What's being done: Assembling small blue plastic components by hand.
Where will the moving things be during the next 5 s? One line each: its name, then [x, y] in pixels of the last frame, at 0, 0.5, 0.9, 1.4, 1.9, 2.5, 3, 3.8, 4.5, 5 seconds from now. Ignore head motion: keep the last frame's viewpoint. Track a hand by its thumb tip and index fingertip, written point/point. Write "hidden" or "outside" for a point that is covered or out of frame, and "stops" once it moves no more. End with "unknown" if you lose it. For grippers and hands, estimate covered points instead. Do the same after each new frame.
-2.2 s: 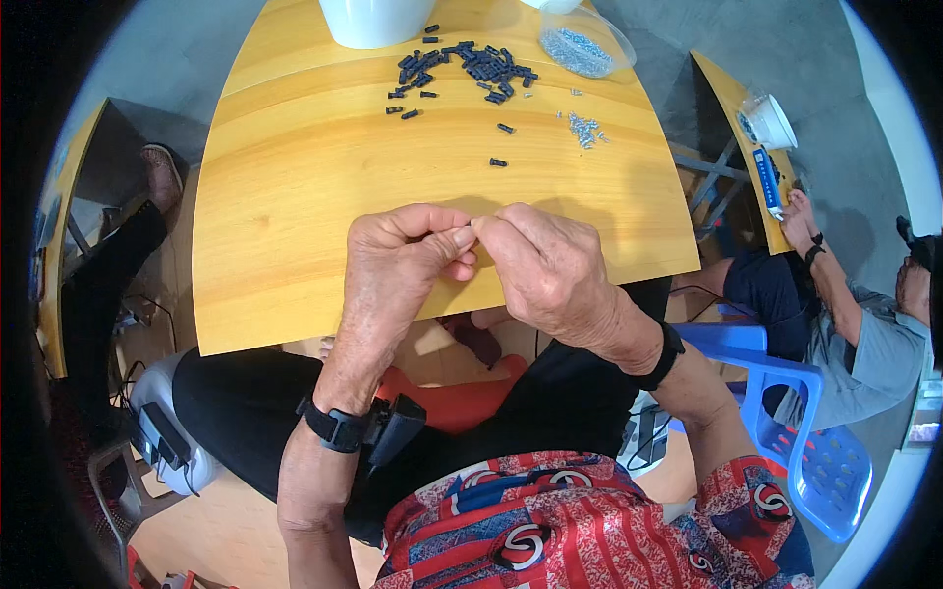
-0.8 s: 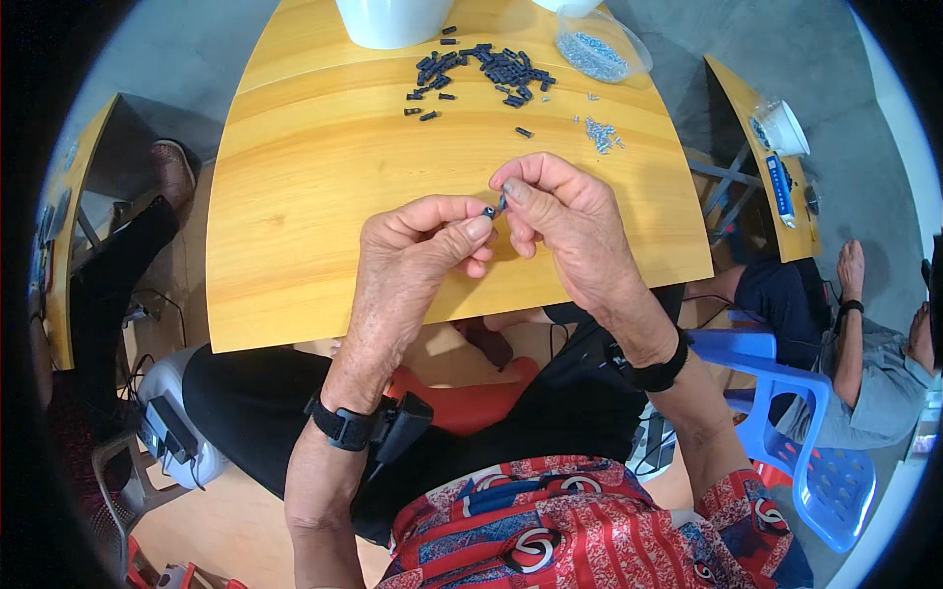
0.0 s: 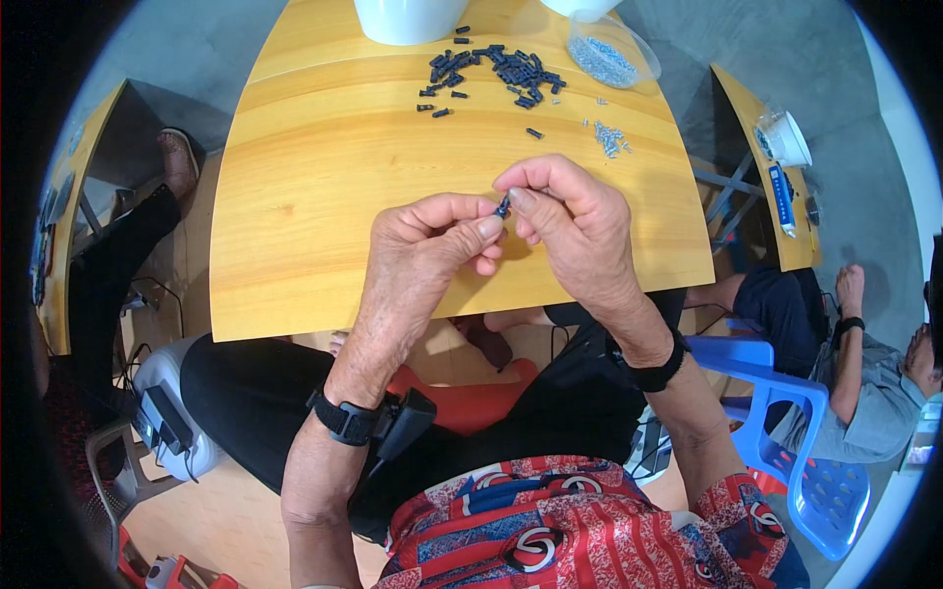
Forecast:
dark blue plastic sleeve: [500, 212] [510, 216] [511, 217] [511, 212] [505, 213] [509, 218] [516, 215] [518, 219] stops
dark blue plastic plunger: [505, 202] [514, 204] [515, 206] [518, 199] [508, 204] [510, 211] [518, 204] [516, 211] [521, 208] [529, 213]
left hand: [492, 224]/[497, 216] [500, 229]/[509, 216] [501, 228]/[509, 218] [500, 222]/[510, 214] [496, 223]/[507, 214] [502, 228]/[510, 219] [503, 222]/[514, 211] [510, 226]/[520, 220] [517, 223]/[523, 219] [520, 228]/[522, 233]
right hand: [514, 197]/[505, 192] [517, 202]/[510, 193] [519, 201]/[512, 193] [523, 196]/[515, 190] [514, 197]/[511, 194] [517, 211]/[506, 207] [527, 195]/[517, 195] [523, 202]/[514, 205] [528, 202]/[516, 206] [529, 255]/[547, 214]

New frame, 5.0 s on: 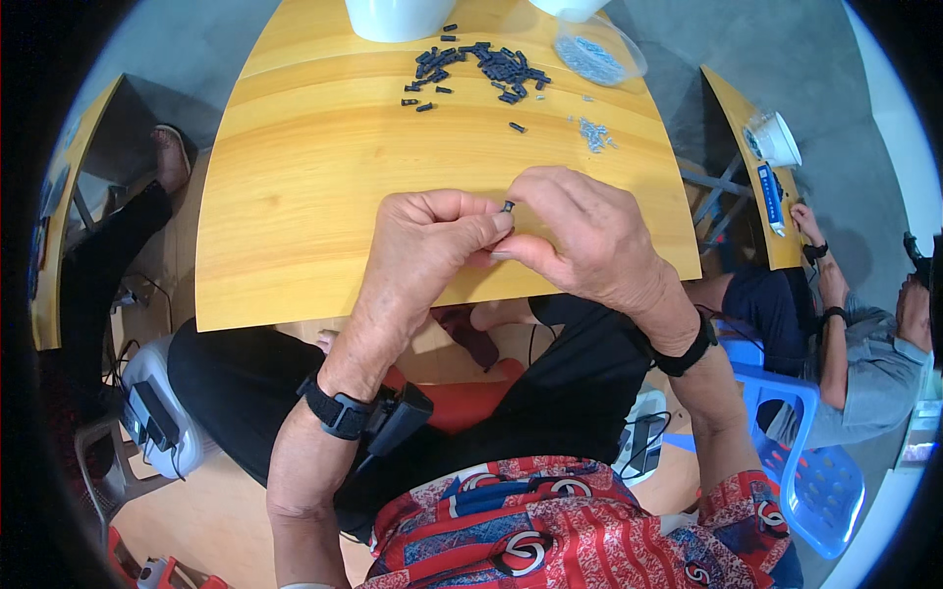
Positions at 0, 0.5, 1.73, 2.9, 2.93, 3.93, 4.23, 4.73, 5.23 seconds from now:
dark blue plastic sleeve: [505, 209] [504, 214] [517, 216] [585, 253] [613, 250] hidden hidden hidden hidden
dark blue plastic plunger: [510, 203] hidden [519, 213] [589, 246] [618, 243] hidden hidden hidden hidden
left hand: [501, 218]/[503, 223] [501, 224]/[510, 233] [507, 223]/[521, 240] [540, 247]/[541, 260] [542, 248]/[543, 260] [457, 182]/[464, 182] [461, 186]/[466, 184] [468, 193]/[476, 193] [475, 196]/[482, 194]
right hand: [510, 245]/[527, 203] [520, 238]/[521, 214] [527, 236]/[547, 231] [593, 268]/[607, 259] [615, 268]/[626, 258] [670, 246]/[668, 237] [655, 244]/[650, 239] [704, 230]/[702, 220] [534, 127]/[532, 120]

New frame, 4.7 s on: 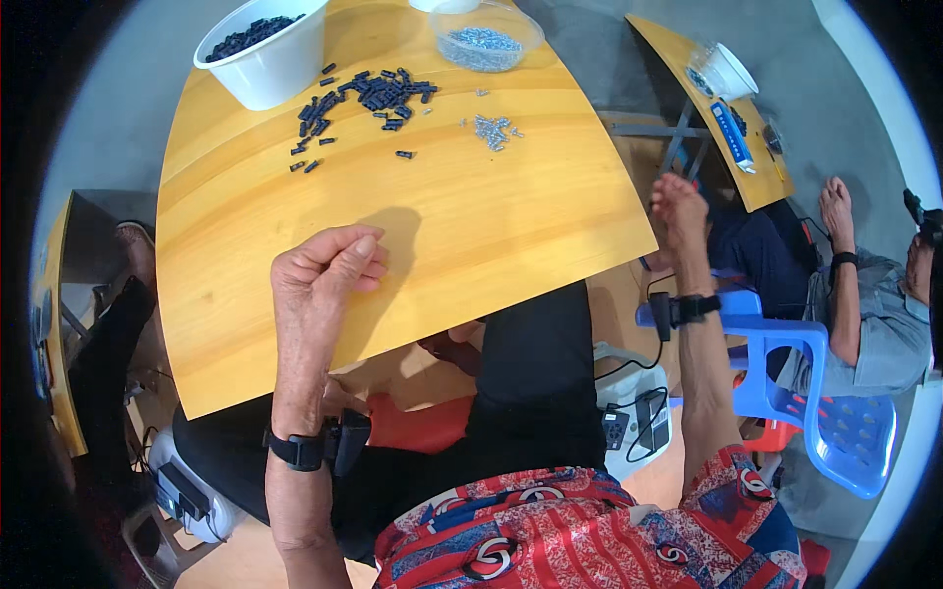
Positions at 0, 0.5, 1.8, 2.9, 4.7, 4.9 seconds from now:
dark blue plastic sleeve: hidden hidden hidden [334, 103] [376, 233] [380, 235]
left hand: [362, 242]/[374, 238] [369, 243]/[380, 236] [382, 245]/[393, 240] [395, 244]/[400, 241] [375, 243]/[377, 232] [373, 244]/[375, 232]
right hand: [661, 188]/[658, 177] [416, 149]/[418, 139] [368, 84]/[359, 84] [348, 102]/[339, 101] [378, 212]/[368, 225] [383, 213]/[370, 223]

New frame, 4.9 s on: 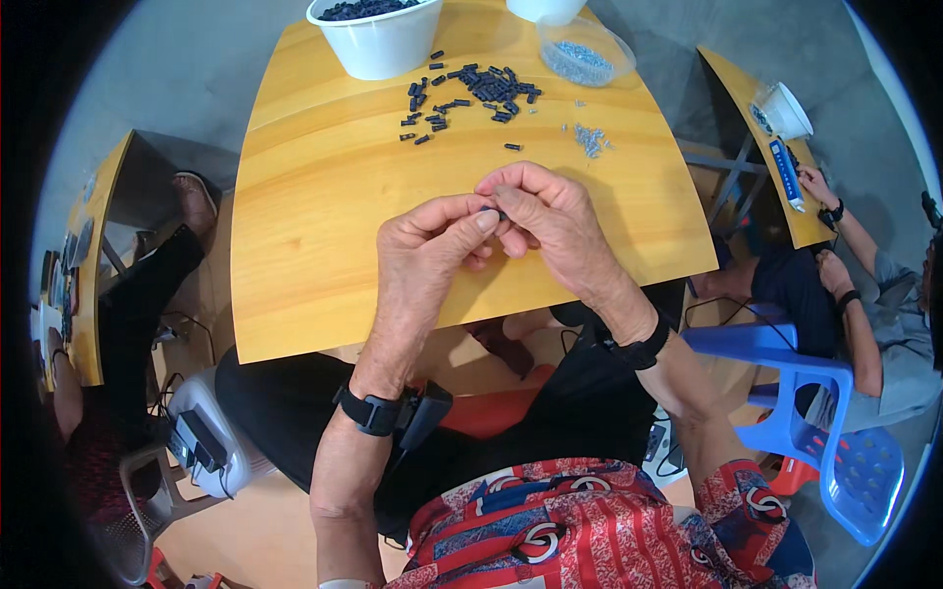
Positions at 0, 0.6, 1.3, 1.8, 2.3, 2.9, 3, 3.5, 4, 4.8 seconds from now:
dark blue plastic sleeve: [494, 212] [487, 220] [489, 226] [488, 229] [504, 233] stops
left hand: [486, 219]/[486, 210] [478, 224]/[484, 210] [471, 230]/[480, 220] [481, 238]/[488, 228] [500, 244]/[504, 236] [498, 243]/[502, 237] [497, 242]/[501, 236] [499, 242]/[502, 238] stops
right hand: [502, 192]/[484, 200] [496, 231]/[498, 209] [500, 230]/[508, 218] [509, 236]/[508, 229] [540, 156]/[540, 146] [573, 116]/[566, 115] [571, 120]/[569, 120] [561, 146]/[561, 148] [556, 168]/[560, 161] [548, 196]/[538, 189]

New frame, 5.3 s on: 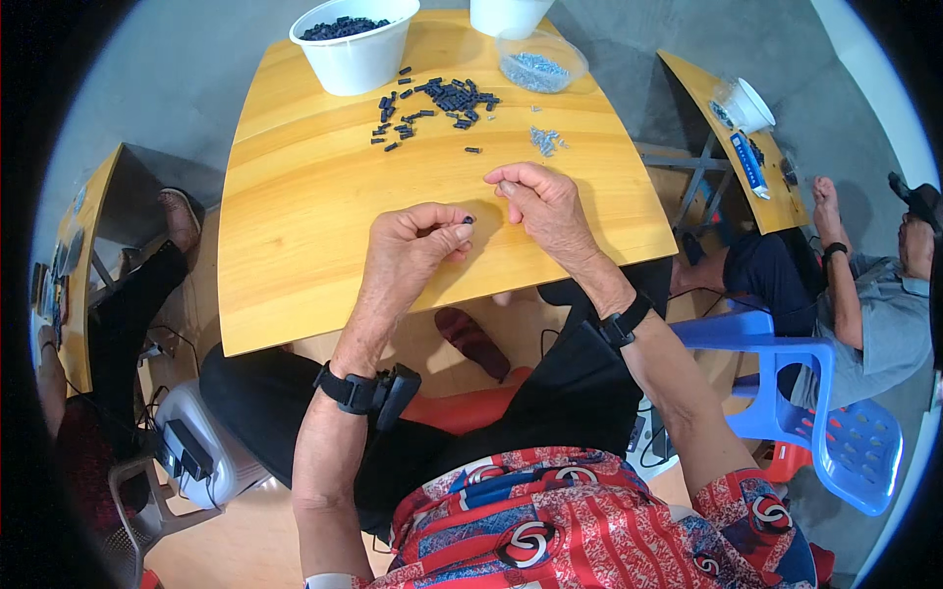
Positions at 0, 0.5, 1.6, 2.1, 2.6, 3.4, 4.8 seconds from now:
small silver spring: [500, 184] [494, 199] [467, 217] [467, 218] [468, 220] hidden hidden
right hand: [503, 190]/[492, 188] [502, 198]/[486, 191] [476, 211]/[470, 208] [470, 222]/[466, 216] [474, 216]/[473, 213] [469, 226]/[470, 215] [479, 238]/[472, 232]

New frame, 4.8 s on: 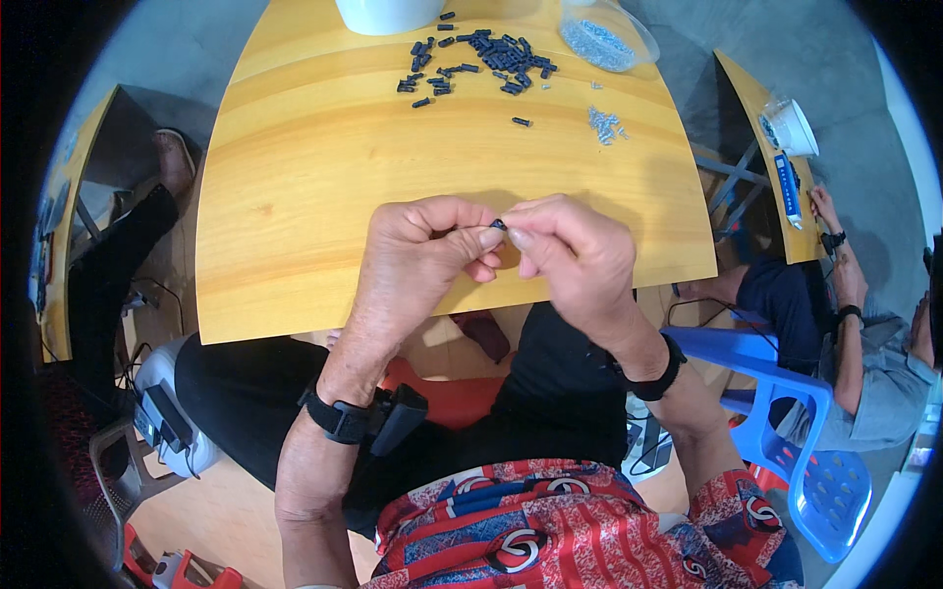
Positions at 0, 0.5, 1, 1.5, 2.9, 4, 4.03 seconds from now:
dark blue plastic sleeve: [497, 224] [505, 233] [502, 237] [494, 225] [479, 201] [485, 212] [484, 213]
dark blue plastic plunger: [520, 121] [520, 121] [520, 121] [520, 121] [497, 190] hidden hidden
left hand: [494, 233]/[500, 227] [498, 242]/[503, 232] [499, 247]/[503, 239] [490, 233]/[497, 230] [473, 213]/[480, 204] [479, 220]/[489, 215] [479, 221]/[489, 216]
right hand: [522, 236]/[513, 228] [523, 229]/[515, 229] [515, 236]/[508, 234] [504, 223]/[500, 222] [508, 186]/[498, 187] [499, 202]/[500, 200] [499, 202]/[499, 202]

